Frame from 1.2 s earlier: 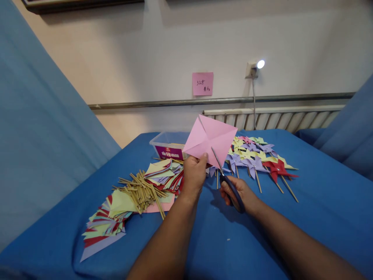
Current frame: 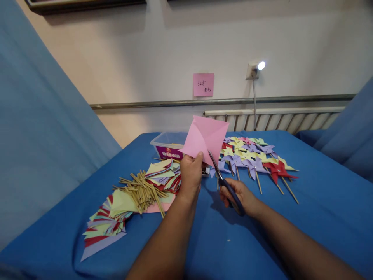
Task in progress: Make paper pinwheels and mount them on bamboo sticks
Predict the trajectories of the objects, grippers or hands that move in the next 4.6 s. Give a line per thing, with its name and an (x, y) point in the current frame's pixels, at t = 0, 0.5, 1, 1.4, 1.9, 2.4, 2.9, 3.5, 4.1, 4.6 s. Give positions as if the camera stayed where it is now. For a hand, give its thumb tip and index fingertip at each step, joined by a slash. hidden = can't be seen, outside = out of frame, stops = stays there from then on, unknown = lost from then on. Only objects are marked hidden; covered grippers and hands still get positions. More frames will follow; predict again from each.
pink square paper: (206, 139) (217, 152) (223, 163) (227, 153) (226, 150) (227, 149) (204, 139) (194, 138) stops
dark-handled scissors: (224, 183) (256, 158) (254, 159) (258, 158) (257, 158) (259, 158) (243, 165) (225, 181) stops
left hand: (204, 152)/(203, 150) (207, 157)/(205, 154) (212, 162)/(211, 160) (207, 152)/(210, 152) (222, 160)/(220, 160) (225, 162)/(224, 163) (205, 152)/(204, 156) (197, 150)/(197, 149) stops
right hand: (219, 188)/(222, 195) (245, 159)/(243, 164) (243, 162)/(243, 162) (242, 162)/(247, 161) (239, 163)/(246, 162) (241, 162)/(247, 162) (236, 165)/(234, 174) (220, 188)/(225, 195) stops

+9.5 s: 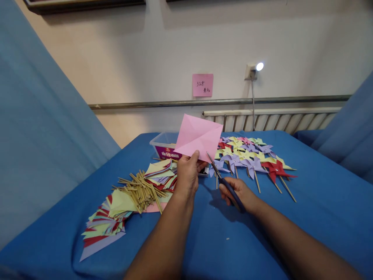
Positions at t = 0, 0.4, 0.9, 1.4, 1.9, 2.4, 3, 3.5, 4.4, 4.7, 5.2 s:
left hand: (200, 150)/(200, 152) (201, 150)/(199, 153) (201, 151)/(200, 152) (202, 152)/(201, 152) (203, 151)/(201, 152) (204, 152)/(203, 153) (205, 151)/(203, 152) (206, 152)/(205, 153) stops

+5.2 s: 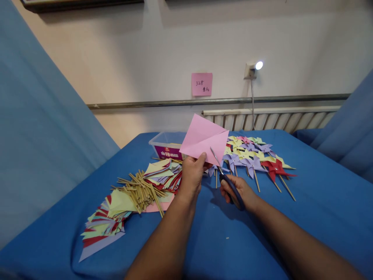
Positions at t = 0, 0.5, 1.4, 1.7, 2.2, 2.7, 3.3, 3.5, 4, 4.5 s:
pink square paper: (205, 139) (204, 139) (207, 140) (206, 139) (207, 140) (207, 139) (205, 140) (195, 137) (176, 134) (184, 133)
dark-handled scissors: (224, 178) (225, 178) (225, 178) (225, 177) (225, 178) (225, 177) (225, 179) (224, 179) (216, 191) (217, 203)
left hand: (208, 152)/(207, 153) (208, 152)/(207, 153) (210, 153)/(209, 154) (210, 152)/(208, 154) (211, 153)/(209, 155) (210, 152)/(209, 154) (209, 152)/(208, 154) (200, 149)/(199, 151) (181, 145)/(180, 144) (188, 146)/(187, 146)
right hand: (219, 182)/(222, 191) (219, 183)/(223, 191) (219, 182)/(223, 191) (220, 182)/(223, 192) (219, 182)/(222, 190) (218, 181)/(224, 189) (219, 183)/(224, 191) (218, 184)/(224, 191) (223, 197)/(222, 196) (222, 207)/(226, 207)

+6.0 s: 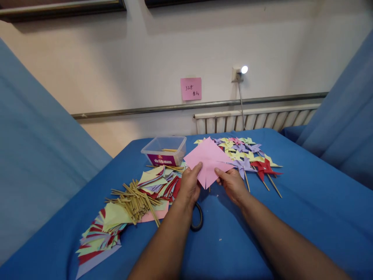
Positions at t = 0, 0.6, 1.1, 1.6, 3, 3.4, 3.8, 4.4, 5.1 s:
pink square paper: (209, 161) (200, 161) (205, 162) (207, 163) (206, 165) (207, 165) (207, 165) (207, 166) (214, 172)
left hand: (204, 163)/(203, 160) (198, 163)/(196, 158) (206, 165)/(204, 161) (213, 168)/(210, 162) (216, 171)/(211, 164) (216, 172)/(212, 166) (218, 172)/(213, 167) (218, 173)/(213, 167) (214, 176)/(212, 169)
right hand: (215, 170)/(215, 173) (211, 180)/(207, 172) (215, 173)/(215, 176) (217, 171)/(218, 175) (217, 172)/(217, 176) (217, 172)/(218, 176) (216, 172)/(217, 176) (216, 172)/(217, 176) (222, 167)/(224, 163)

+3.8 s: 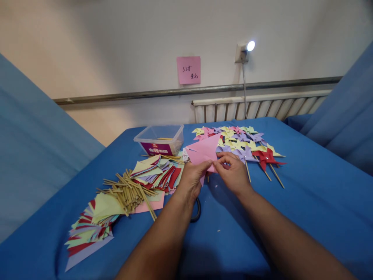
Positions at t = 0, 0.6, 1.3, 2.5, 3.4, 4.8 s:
pink square paper: (205, 155) (205, 155) (212, 162) (214, 176) (214, 160) (212, 162)
left hand: (216, 162)/(211, 156) (216, 163)/(211, 157) (212, 166)/(210, 159) (209, 179)/(212, 170) (216, 164)/(212, 164) (214, 162)/(211, 162)
right hand: (214, 162)/(215, 167) (214, 162)/(215, 167) (220, 157)/(223, 152) (215, 175)/(212, 162) (217, 159)/(221, 152) (218, 159)/(222, 150)

